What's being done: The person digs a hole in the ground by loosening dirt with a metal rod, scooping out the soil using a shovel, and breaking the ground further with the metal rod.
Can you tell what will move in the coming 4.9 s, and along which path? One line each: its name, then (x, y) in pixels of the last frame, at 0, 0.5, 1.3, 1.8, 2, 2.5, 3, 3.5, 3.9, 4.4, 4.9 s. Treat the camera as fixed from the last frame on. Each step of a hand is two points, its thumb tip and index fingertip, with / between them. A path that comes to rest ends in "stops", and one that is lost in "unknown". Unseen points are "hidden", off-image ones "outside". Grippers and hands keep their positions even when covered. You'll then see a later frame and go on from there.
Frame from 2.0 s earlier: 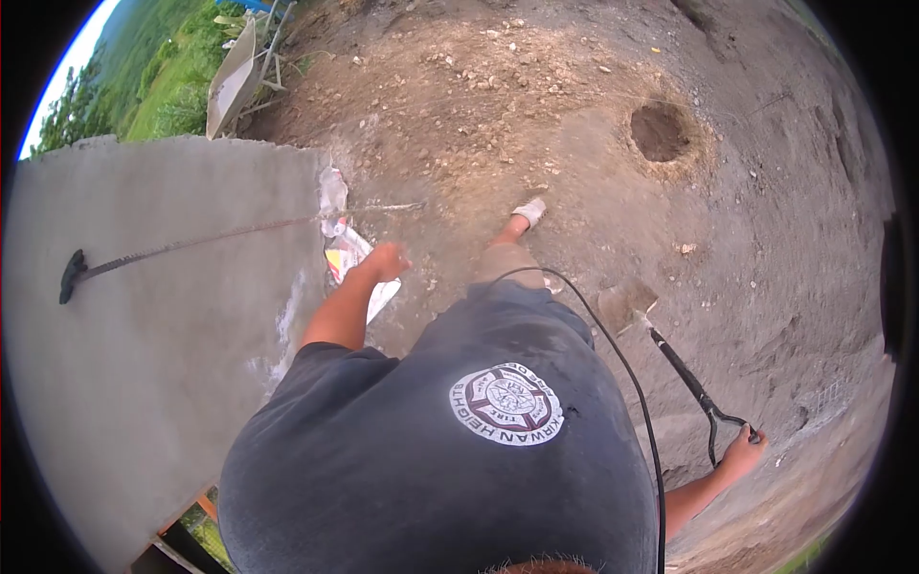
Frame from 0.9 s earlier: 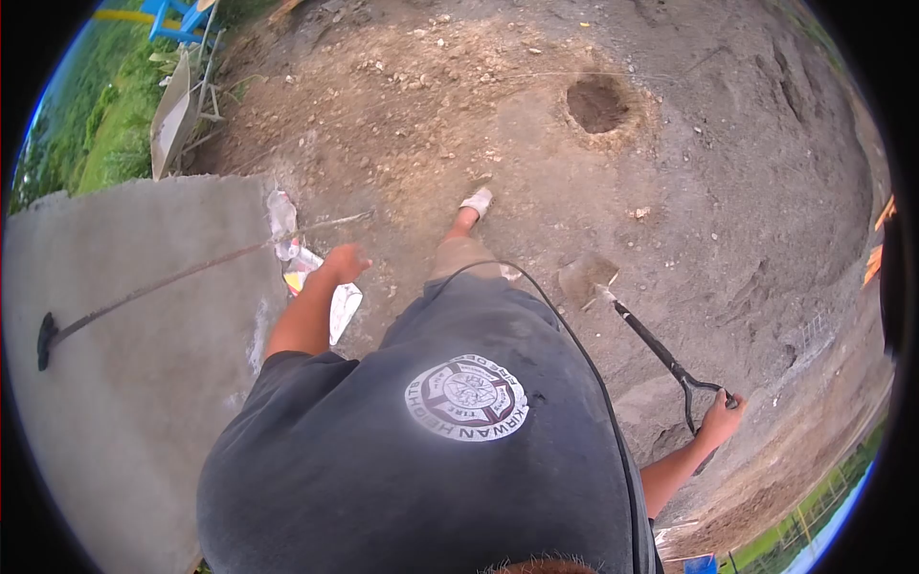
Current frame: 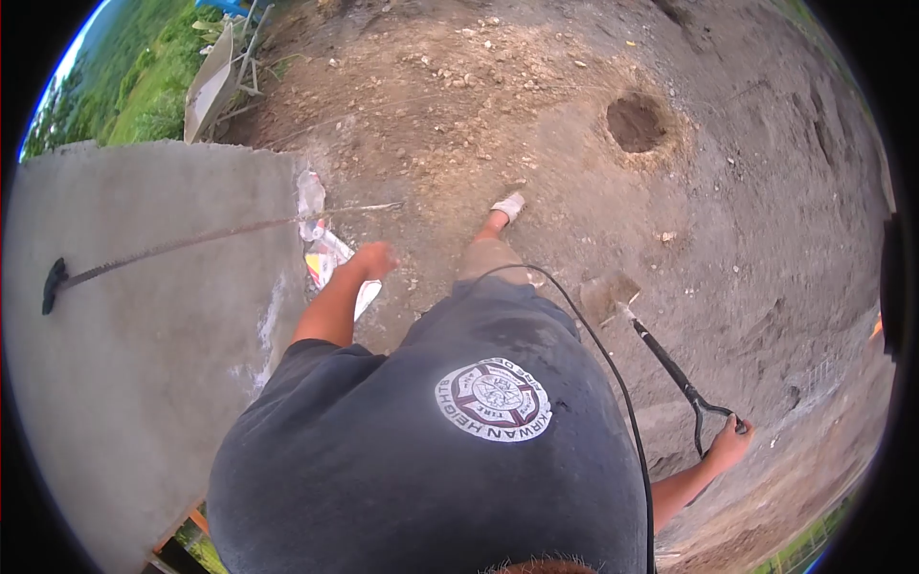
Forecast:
shovel with black D-handle: (656, 347) (657, 356) (650, 347) (631, 344) (618, 347) (614, 348) (641, 344) (655, 322) (644, 284) (512, 172) (364, 133)
left hand: (396, 264)/(390, 257) (400, 245)/(394, 233) (436, 162)/(431, 155) (541, 75)/(538, 69) (580, 74)/(579, 68) (583, 79)/(582, 76) (516, 111)/(511, 104) (409, 279)/(401, 266) (387, 288)/(382, 275) (336, 358)/(337, 362) (400, 375)/(399, 375)
right hand: (733, 417)/(746, 422) (733, 422)/(745, 426) (755, 381)/(767, 386) (750, 367)/(762, 371) (734, 375)/(747, 381) (727, 384)/(737, 393) (751, 380)/(763, 382) (760, 348)/(774, 334) (707, 253)/(705, 233) (299, 207)/(318, 176) (231, 171)/(214, 162)

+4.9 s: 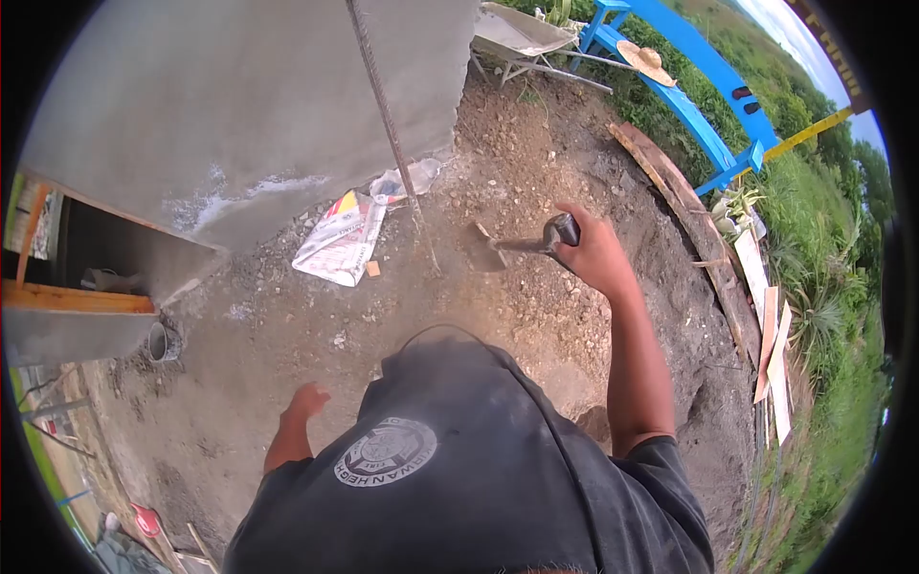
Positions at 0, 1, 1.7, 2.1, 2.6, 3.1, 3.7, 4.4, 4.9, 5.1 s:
shovel with black D-handle: (520, 245) (432, 167) (402, 146) (402, 146) (402, 146) (402, 146) (402, 146) hidden hidden hidden
long ribbed metal rod: (385, 115) (385, 115) (476, 111) (569, 119) (643, 349) (628, 444) (605, 456) (597, 502) outside outside
dark work gloves with green cuffs: outside outside hidden hidden (817, 388) (727, 518) (738, 488) (689, 557) outside outside
left hand: (328, 396)/(322, 391) (312, 199)/(306, 194) unknown
right hand: (562, 247)/(561, 209) (394, 65)/(388, 42) unknown

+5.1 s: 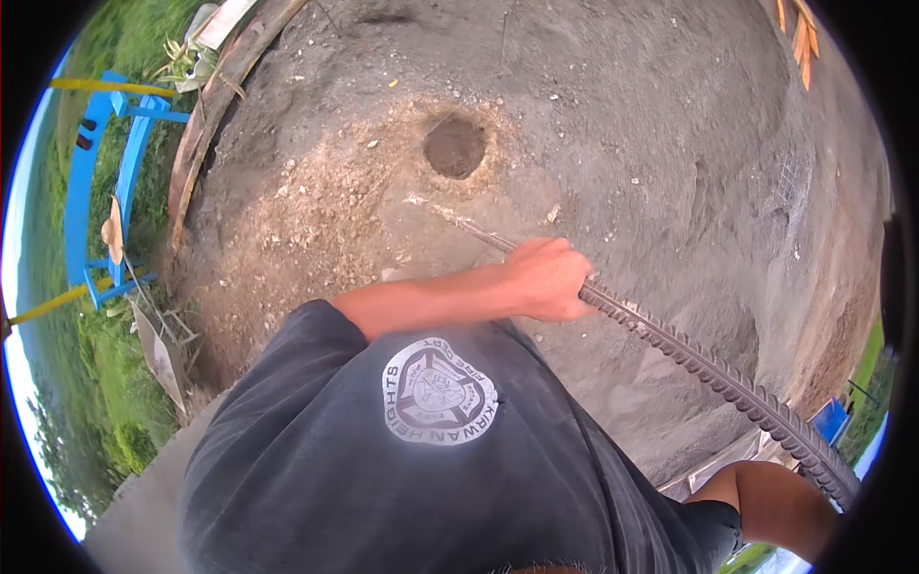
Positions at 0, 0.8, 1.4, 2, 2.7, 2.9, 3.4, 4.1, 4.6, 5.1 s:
long ribbed metal rod: (596, 296) (379, 35) (347, 16) (539, 115) (562, 50) (476, 7) outside (521, 127) (631, 129) (509, 44)
dark work gloves with green cuffs: (813, 386) (427, 24) outside (641, 101) (658, 67) (572, 4) outside (608, 95) (610, 68) (611, 49)
left hand: (578, 306)/(568, 286) (412, 122)/(398, 96) (324, 205)/(319, 205) (522, 159)/(515, 156) (523, 108)/(516, 83) (361, 82)/(354, 74) (312, 156)/(308, 157) (495, 164)/(495, 160) (714, 172)/(693, 165) (364, 72)/(362, 68)

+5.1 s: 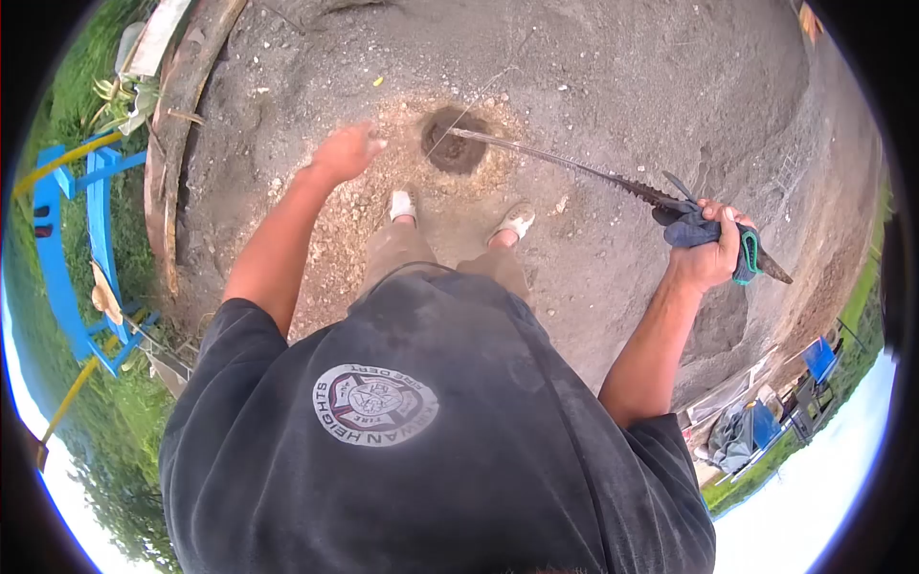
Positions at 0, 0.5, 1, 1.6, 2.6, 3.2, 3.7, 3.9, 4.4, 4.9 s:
long ribbed metal rod: (589, 171) (320, 91) (530, 194) (685, 290) (453, 16) (546, 221) (700, 294) (704, 265) (529, 93) (453, 108)
dark work gloves with green cuffs: (701, 230) (269, 45) (639, 287) (790, 462) outside (649, 334) (827, 478) (824, 418) (653, 120) (585, 124)
left hand: (380, 145)/(370, 130) (349, 263)/(339, 260) (498, 183)/(492, 153) (695, 325)/(689, 308) (313, 254)/(306, 257) (517, 214)/(519, 199) (739, 382)/(725, 354) (757, 353)/(750, 336) (307, 194)/(292, 190) (423, 221)/(411, 198)
right hand: (728, 213)/(736, 220) outside (610, 285)/(643, 275) (813, 504)/(813, 495) outside (616, 326)/(637, 329) (821, 504)/(823, 500) (853, 445)/(855, 446) (665, 76)/(687, 85) (574, 87)/(629, 86)

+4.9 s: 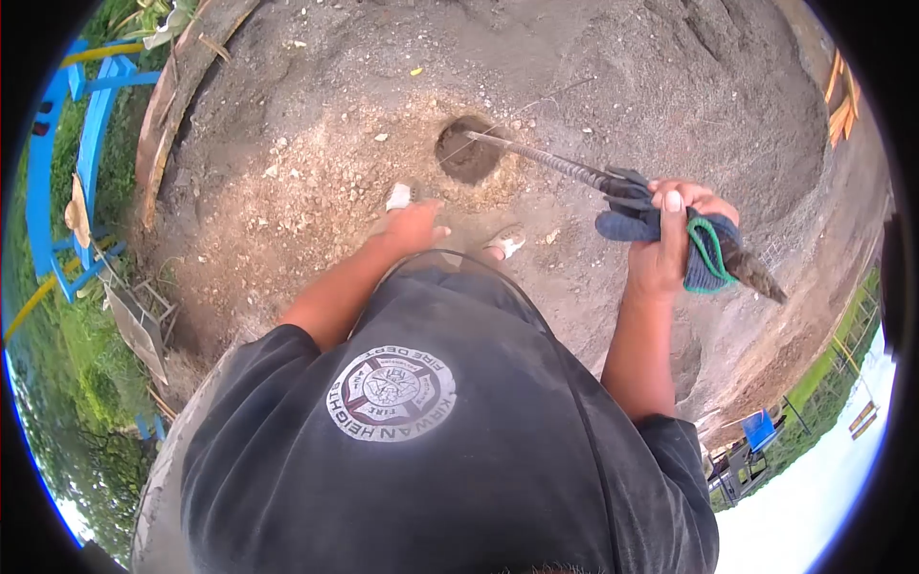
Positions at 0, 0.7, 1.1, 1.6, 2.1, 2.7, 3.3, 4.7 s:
long ribbed metal rod: (560, 162) (690, 358) (653, 245) (658, 179) (608, 301) (648, 358) (589, 207) (634, 364)
dark work gloves with green cuffs: (663, 222) (771, 524) (759, 369) (745, 220) (632, 375) (710, 503) (671, 303) hidden
left hand: (445, 230)/(437, 204) (684, 380)/(677, 361) (633, 243)/(634, 228) (267, 183)/(251, 179) (531, 271)/(535, 242) (623, 350)/(616, 334) (534, 182)/(533, 142) (660, 483)/(671, 464)
right hand: (668, 192)/(705, 207) (758, 562)/(765, 550) (758, 336)/(769, 347) (762, 207)/(760, 212) (634, 366)/(645, 375) (728, 548)/(730, 542) (702, 305)/(712, 314) unknown

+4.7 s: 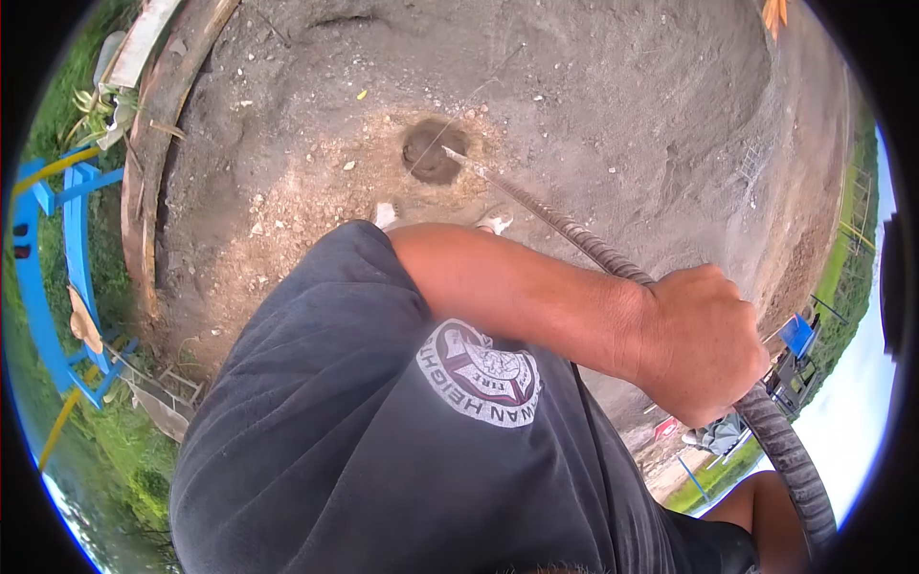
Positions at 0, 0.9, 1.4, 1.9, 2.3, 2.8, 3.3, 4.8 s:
long ribbed metal rod: (632, 273) (584, 158) (521, 243) (631, 338) (554, 219) (639, 140) (564, 234) (564, 197)
dark work gloves with green cuffs: hidden (663, 190) (578, 328) (723, 529) (626, 299) (713, 142) (658, 333) (659, 211)
left hand: (701, 382)/(705, 359) (361, 268)/(348, 258) (500, 253)/(501, 245) (631, 383)/(631, 370) (538, 228)/(545, 218) (397, 192)/(387, 176) (534, 230)/(542, 217) (381, 263)/(367, 263)

